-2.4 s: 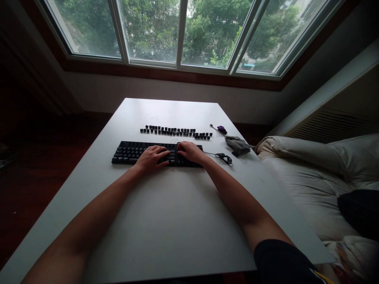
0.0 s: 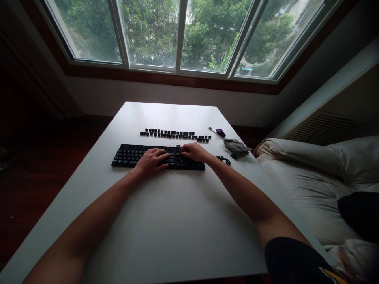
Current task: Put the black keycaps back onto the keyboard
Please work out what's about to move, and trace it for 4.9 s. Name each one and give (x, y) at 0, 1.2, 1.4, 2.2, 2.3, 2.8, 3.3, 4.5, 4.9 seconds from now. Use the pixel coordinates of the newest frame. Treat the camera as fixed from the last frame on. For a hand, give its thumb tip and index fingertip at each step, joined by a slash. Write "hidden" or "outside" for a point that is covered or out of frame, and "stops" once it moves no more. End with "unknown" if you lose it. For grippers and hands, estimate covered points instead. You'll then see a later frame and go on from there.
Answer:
black keycap: (198, 140) (198, 139) (198, 139) (187, 153) (186, 153) (185, 153) (185, 153) hidden hidden
black keycap: (201, 140) (201, 140) (201, 140) (201, 140) (201, 140) (201, 140) (201, 140) (193, 151) (191, 154)
right hand: (183, 154)/(182, 153) (195, 140)/(193, 139) (200, 140)/(198, 138) (188, 152)/(186, 150) (187, 154)/(185, 153) (187, 155)/(185, 154) (186, 156)/(184, 156) (194, 152)/(193, 150) (193, 155)/(192, 155)

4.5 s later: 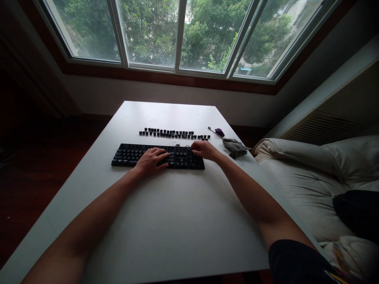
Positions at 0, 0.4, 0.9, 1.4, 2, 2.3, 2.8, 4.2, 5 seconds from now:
black keycap: (203, 140) (203, 140) (203, 140) (202, 140) (198, 141) (194, 152) (194, 154) hidden hidden
black keycap: (206, 140) (206, 140) (206, 140) (206, 140) (206, 140) (206, 140) (206, 140) (206, 139) (198, 150)
right hand: (194, 151)/(192, 150) (192, 155)/(191, 154) (192, 155)/(190, 155) (202, 141)/(201, 140) (199, 142)/(198, 140) (196, 153)/(194, 152) (196, 155)/(194, 154) (206, 141)/(205, 139) (200, 152)/(197, 152)

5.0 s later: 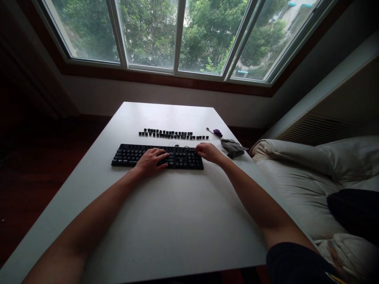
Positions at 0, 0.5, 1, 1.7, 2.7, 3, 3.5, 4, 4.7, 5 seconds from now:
black keycap: (207, 137) (207, 137) (207, 137) (207, 137) (207, 137) (209, 137) (200, 150) (200, 151) hidden hidden
right hand: (199, 152)/(196, 153) (197, 150)/(196, 151) (196, 150)/(194, 149) (197, 155)/(195, 154) (209, 139)/(208, 134) (210, 138)/(209, 136) (201, 151)/(200, 150) (202, 153)/(200, 152) (206, 139)/(206, 136) (204, 139)/(204, 136)

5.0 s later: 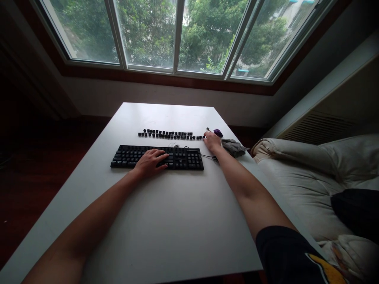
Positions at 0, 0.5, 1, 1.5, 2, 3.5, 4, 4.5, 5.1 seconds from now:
black keycap: (204, 137) (198, 147) (197, 152) (196, 152) hidden hidden hidden hidden hidden
black keycap: (200, 137) (200, 137) (200, 137) (200, 137) (200, 137) (193, 150) (192, 152) (192, 152) hidden
right hand: (204, 139)/(204, 136) (199, 146)/(198, 145) (198, 153)/(196, 152) (196, 153)/(195, 153) (197, 153)/(196, 153) (194, 152)/(191, 152) (193, 153)/(191, 152) (193, 154)/(192, 153) (199, 139)/(197, 137)

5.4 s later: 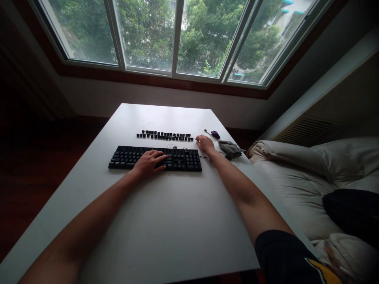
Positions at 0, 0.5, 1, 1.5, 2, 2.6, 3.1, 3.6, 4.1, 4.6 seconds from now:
black keycap: (197, 140) (198, 145) (198, 148) (199, 147) (192, 150) (187, 152) (187, 152) (187, 152) hidden hidden
right hand: (198, 141)/(196, 141) (198, 146)/(197, 144) (199, 149)/(197, 147) (200, 148)/(198, 146) (194, 151)/(191, 149) (189, 154)/(187, 153) (188, 153)/(188, 154) (187, 153)/(187, 153) (194, 141)/(193, 137) (193, 138)/(192, 137)

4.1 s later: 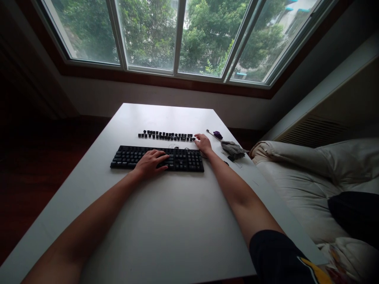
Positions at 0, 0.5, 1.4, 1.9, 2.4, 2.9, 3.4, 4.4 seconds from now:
black keycap: (194, 139) (195, 138) (184, 151) hidden hidden hidden hidden hidden
black keycap: (191, 139) (191, 139) (191, 139) (191, 139) (191, 139) (186, 144) (180, 152) hidden
right hand: (196, 141)/(194, 137) (195, 139)/(194, 138) (184, 153)/(184, 153) (185, 151)/(184, 150) (191, 142)/(191, 138) (188, 144)/(187, 143) (181, 153)/(181, 152) (182, 146)/(182, 146)

